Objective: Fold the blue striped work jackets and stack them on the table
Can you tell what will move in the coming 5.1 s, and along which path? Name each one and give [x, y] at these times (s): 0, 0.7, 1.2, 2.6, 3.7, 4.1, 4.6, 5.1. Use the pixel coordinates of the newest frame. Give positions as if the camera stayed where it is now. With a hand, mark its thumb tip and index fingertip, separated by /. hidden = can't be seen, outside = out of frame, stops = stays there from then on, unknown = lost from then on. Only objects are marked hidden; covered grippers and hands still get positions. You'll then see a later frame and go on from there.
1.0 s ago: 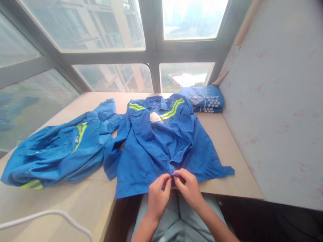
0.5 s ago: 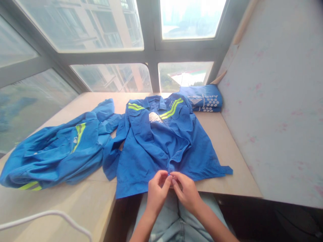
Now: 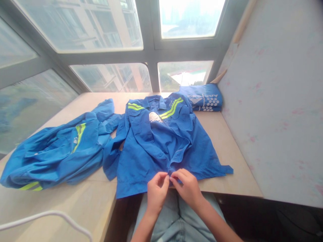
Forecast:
left hand: [169, 176]/[169, 177] [170, 174]/[168, 174] [172, 176]/[169, 175] [162, 159]/[163, 160] [164, 156]/[164, 156] [164, 160]/[168, 159] stops
right hand: [172, 178]/[172, 180] [175, 174]/[171, 177] [176, 173]/[174, 177] [183, 154]/[183, 157] [174, 152]/[174, 145] [172, 151]/[175, 154] [171, 155]/[170, 157] [171, 156]/[170, 157]

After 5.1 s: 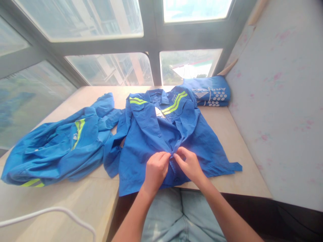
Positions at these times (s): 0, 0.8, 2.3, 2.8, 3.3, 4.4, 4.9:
left hand: [168, 159]/[173, 155] [170, 154]/[170, 154] [169, 157]/[169, 152] [163, 140]/[165, 137] [162, 139]/[163, 139] [165, 130]/[166, 128] [165, 130]/[166, 129]
right hand: [175, 155]/[174, 156] [174, 156]/[168, 154] [174, 155]/[173, 158] [171, 135]/[168, 132] [182, 140]/[181, 137] [171, 124]/[172, 121] [168, 129]/[167, 125]

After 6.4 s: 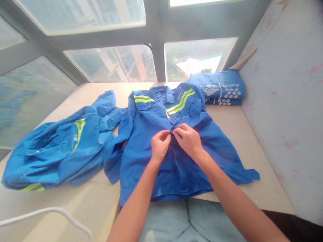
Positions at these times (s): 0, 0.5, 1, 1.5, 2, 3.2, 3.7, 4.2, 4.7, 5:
blue work jacket with neon stripes: [173, 140] [173, 140] [173, 140] [172, 140] [172, 140] [174, 148] stops
left hand: [171, 135]/[171, 132] [172, 134]/[170, 133] [172, 134]/[169, 135] [170, 134]/[168, 135] [170, 135]/[168, 135] [168, 139]/[170, 136] [166, 130]/[169, 128] [168, 122]/[166, 122] stops
right hand: [175, 132]/[173, 135] [174, 133]/[173, 137] [175, 136]/[173, 141] [173, 137]/[172, 140] [174, 134]/[172, 137] [182, 132]/[182, 133] [186, 132]/[185, 130] [174, 119]/[174, 118] [173, 123]/[169, 118] [175, 117]/[171, 117]

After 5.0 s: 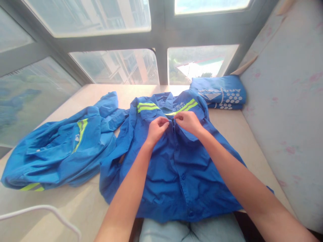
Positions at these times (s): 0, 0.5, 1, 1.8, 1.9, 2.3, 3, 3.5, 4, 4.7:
right hand: [177, 120]/[173, 120] [174, 121]/[169, 119] stops

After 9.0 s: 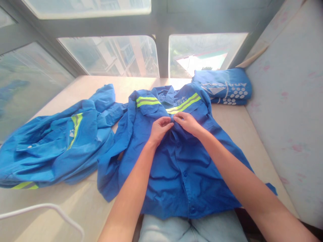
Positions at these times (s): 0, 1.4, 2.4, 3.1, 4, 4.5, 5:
left hand: [175, 124]/[172, 120] [172, 119]/[170, 120] [173, 121]/[170, 119] [166, 115]/[170, 113] [162, 118]/[163, 117] [159, 112]/[161, 111] [167, 104]/[163, 99]
right hand: [173, 118]/[173, 121] [174, 119]/[171, 121] [173, 118]/[174, 122] [170, 116]/[169, 118] [173, 121]/[172, 122] [180, 112]/[179, 113] [180, 109]/[180, 108]

